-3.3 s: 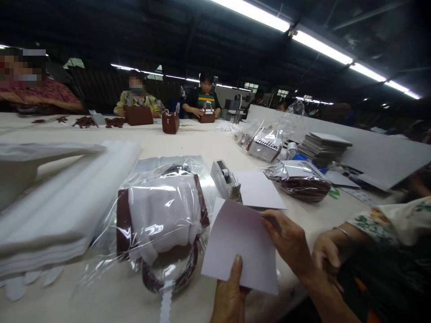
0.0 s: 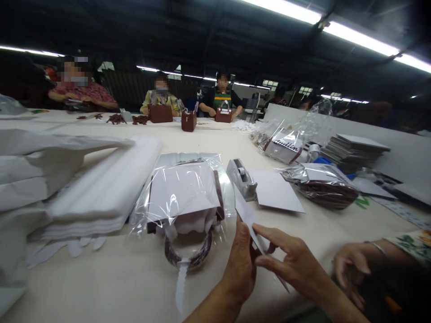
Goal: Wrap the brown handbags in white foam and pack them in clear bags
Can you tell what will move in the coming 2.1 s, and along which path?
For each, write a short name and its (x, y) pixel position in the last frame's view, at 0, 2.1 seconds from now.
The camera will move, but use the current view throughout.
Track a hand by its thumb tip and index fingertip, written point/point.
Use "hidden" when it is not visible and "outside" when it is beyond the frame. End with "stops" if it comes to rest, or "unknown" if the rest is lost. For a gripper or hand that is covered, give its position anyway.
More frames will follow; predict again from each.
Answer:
left hand: (243, 221)/(256, 211) (189, 238)/(185, 227)

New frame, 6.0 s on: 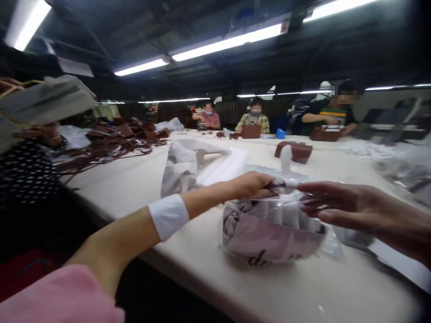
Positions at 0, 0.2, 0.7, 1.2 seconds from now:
foam-wrapped brown handbag in clear bag: (273, 226) (275, 227) (291, 223) (290, 229)
white cardboard sheet: (273, 242) (275, 244) (283, 246) (287, 246)
left hand: (278, 197)/(280, 193) (254, 197)/(268, 190) (277, 163)/(277, 169) (277, 163)/(273, 168)
right hand: (312, 216)/(298, 192) (310, 203)/(299, 196) (338, 184)/(337, 190) (303, 189)/(304, 194)

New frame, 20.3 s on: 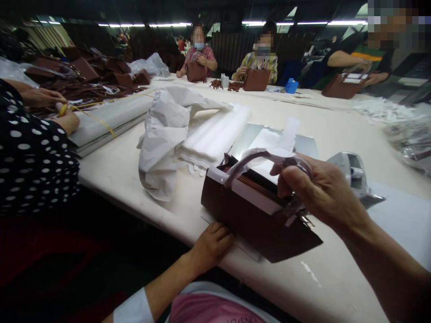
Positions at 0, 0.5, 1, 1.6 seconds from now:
brown handbag: (256, 214) (232, 181) stops
white foam sheet: (266, 148) (267, 161) (270, 131) (247, 113)
right hand: (293, 165)/(282, 179) (295, 149)/(293, 151) (286, 107)/(283, 106) (254, 123)/(244, 120)

